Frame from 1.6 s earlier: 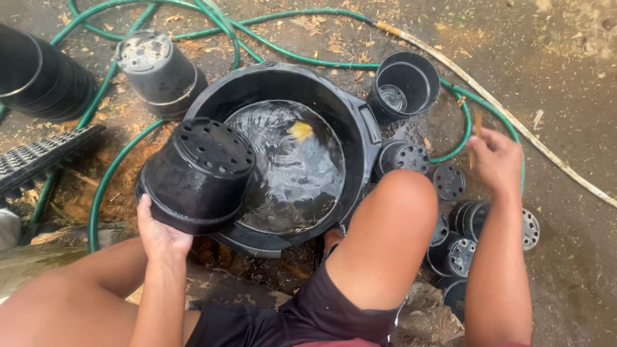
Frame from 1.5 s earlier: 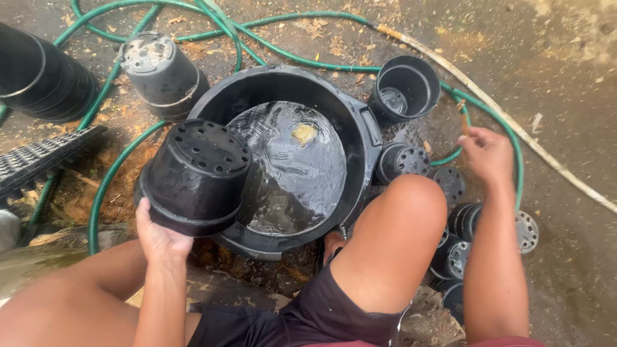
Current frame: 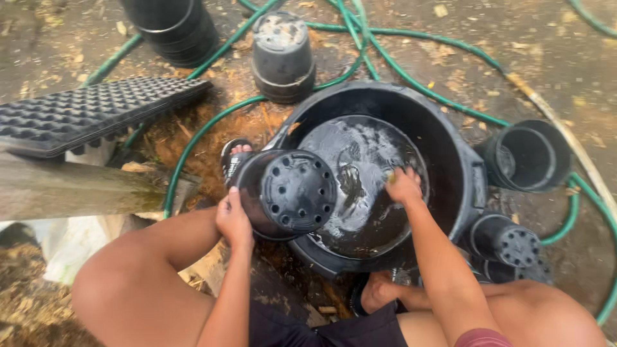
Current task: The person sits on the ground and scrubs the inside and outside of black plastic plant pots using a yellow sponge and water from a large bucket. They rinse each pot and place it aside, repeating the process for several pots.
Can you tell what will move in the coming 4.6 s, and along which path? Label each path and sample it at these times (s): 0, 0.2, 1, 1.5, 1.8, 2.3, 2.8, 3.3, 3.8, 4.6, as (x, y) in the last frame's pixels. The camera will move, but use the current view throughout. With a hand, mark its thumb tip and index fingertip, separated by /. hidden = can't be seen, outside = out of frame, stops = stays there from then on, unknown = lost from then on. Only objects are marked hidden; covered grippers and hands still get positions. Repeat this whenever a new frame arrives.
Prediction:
large black plastic plant pot: (284, 193) (288, 195) (321, 199) (317, 206) (315, 209) (295, 210) (295, 223) (290, 232) (296, 238) (314, 234)
yellow sponge: (392, 177) (383, 175) (334, 162) (343, 179) (354, 176) (349, 181) (351, 167) (363, 186) (296, 179) (315, 186)
left hand: (232, 189)/(240, 191) (237, 190)/(244, 191) (307, 202)/(307, 196) (301, 217)/(304, 210) (280, 221)/(282, 215) (266, 221)/(231, 195) (297, 267)/(270, 191) (278, 244)/(261, 175) (293, 251)/(277, 178) (328, 252)/(290, 182)
right hand: (381, 183)/(391, 165) (360, 195)/(364, 194) (333, 167)/(335, 167) (342, 188)/(345, 185) (360, 171)/(356, 170) (358, 178)/(352, 174) (362, 168)/(354, 160) (368, 179)/(361, 175) (289, 183)/(292, 177) (307, 195)/(311, 183)

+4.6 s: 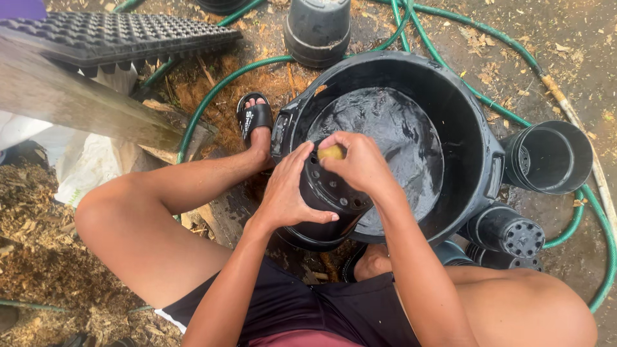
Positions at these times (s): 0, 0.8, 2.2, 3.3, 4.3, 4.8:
large black plastic plant pot: (323, 198) (324, 193) (292, 156) (262, 126) (313, 131) (322, 135)
yellow sponge: (331, 153) (341, 143) (343, 151) (414, 180) (393, 150) (390, 167)
left hand: (334, 218)/(308, 144) (340, 221)/(310, 149) (304, 197)/(265, 129) (205, 132)/(231, 121) (248, 132)/(285, 121) (279, 128)/(307, 126)
right hand: (323, 159)/(328, 148) (334, 138)/(338, 139) (337, 152)/(341, 151) (423, 168)/(414, 165) (400, 124)/(391, 136) (380, 145)/(373, 136)

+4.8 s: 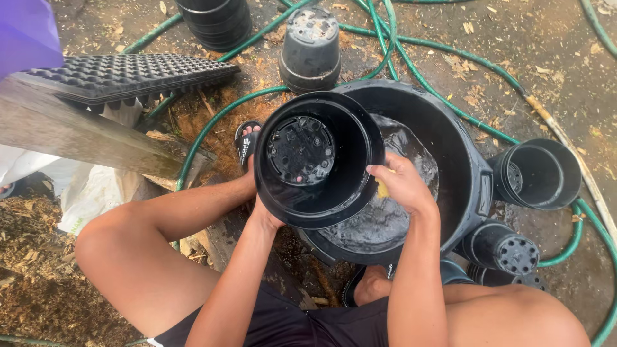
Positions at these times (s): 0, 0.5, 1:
large black plastic plant pot: (316, 159) (360, 113) (358, 111)
yellow sponge: (383, 188) (424, 162) (433, 177)
left hand: (274, 154)/(301, 150) (305, 156)/(314, 157) (337, 163)/(344, 163)
right hand: (372, 167)/(365, 158) (415, 149)/(424, 126) (418, 166)/(427, 141)

